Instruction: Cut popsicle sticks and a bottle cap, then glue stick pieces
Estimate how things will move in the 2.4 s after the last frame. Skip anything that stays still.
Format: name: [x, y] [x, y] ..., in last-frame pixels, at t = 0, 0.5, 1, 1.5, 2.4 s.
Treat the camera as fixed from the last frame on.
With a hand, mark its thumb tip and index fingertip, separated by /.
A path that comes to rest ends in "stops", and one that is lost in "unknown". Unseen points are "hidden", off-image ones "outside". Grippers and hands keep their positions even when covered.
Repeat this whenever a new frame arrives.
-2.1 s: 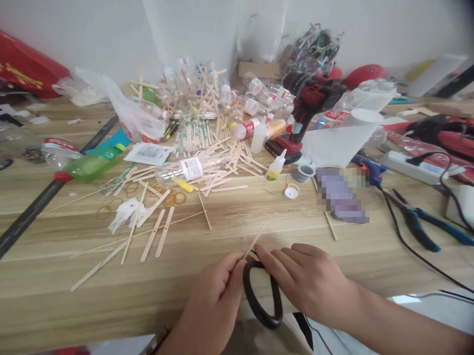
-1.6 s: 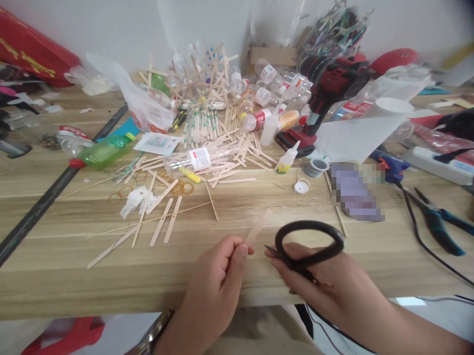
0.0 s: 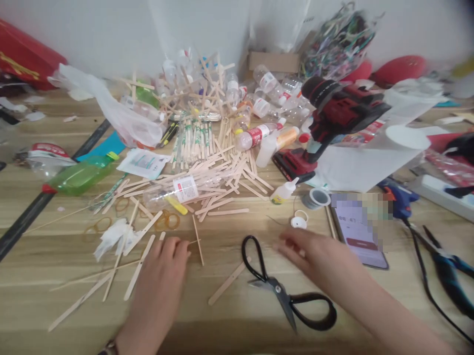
skewer with popsicle stick crosspiece: [198, 241] [207, 244] [218, 283] [220, 292] [221, 308]
glue bottle with yellow label: [284, 191] [283, 192] [270, 270] [273, 293] [284, 297]
left hand: [184, 252]/[189, 248] [186, 254]/[193, 258] [199, 284]/[212, 281] [199, 300]/[211, 300] [194, 320]/[213, 316]
right hand: [278, 243]/[283, 246] [278, 194]/[284, 195] [263, 282]/[257, 256] [267, 304]/[267, 278] [276, 318]/[273, 289]

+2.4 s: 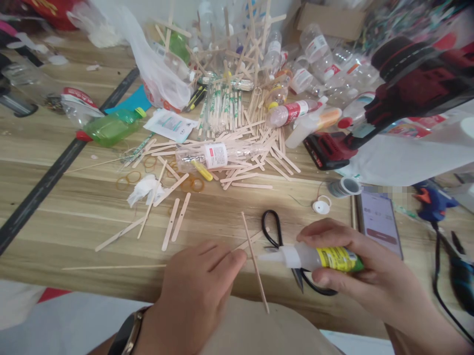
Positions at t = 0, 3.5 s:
glue bottle with yellow label: [320, 258] [345, 282]
left hand: [231, 262]/[244, 263] [239, 265]/[245, 295]

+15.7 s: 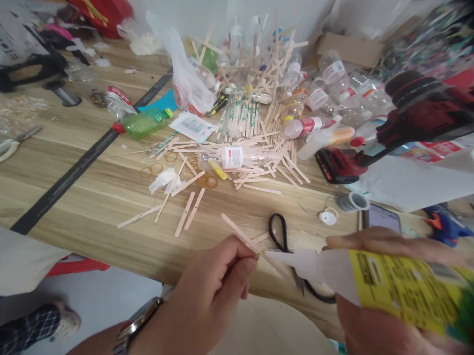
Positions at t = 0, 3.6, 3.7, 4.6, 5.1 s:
skewer with popsicle stick crosspiece: [259, 253] [266, 262] [267, 262] [282, 223] [282, 212]
glue bottle with yellow label: [378, 284] hidden hidden hidden [369, 201]
left hand: [248, 258]/[249, 280] [248, 262]/[253, 274] [246, 263]/[253, 275] [268, 229]/[278, 237] [270, 213]/[276, 219]

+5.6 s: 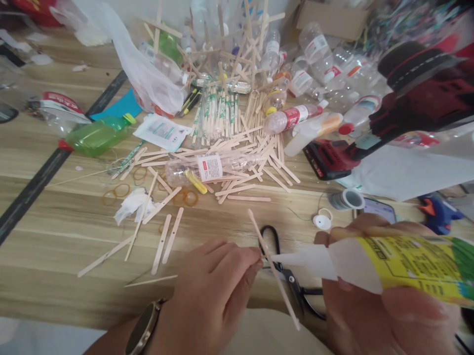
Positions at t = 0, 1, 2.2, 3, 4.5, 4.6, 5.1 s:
skewer with popsicle stick crosspiece: [268, 257] [271, 265] [270, 274] [269, 274] [270, 282] [269, 281] [272, 286]
glue bottle with yellow label: [381, 264] [397, 279] [419, 292] [419, 290] [432, 303] stops
left hand: [254, 262]/[262, 268] [255, 269]/[265, 274] [254, 279]/[267, 287] [241, 283]/[264, 287] [255, 283]/[263, 298] [253, 283]/[263, 298] [255, 288]/[268, 292]
right hand: [426, 291]/[383, 240] [413, 300]/[392, 252] unknown

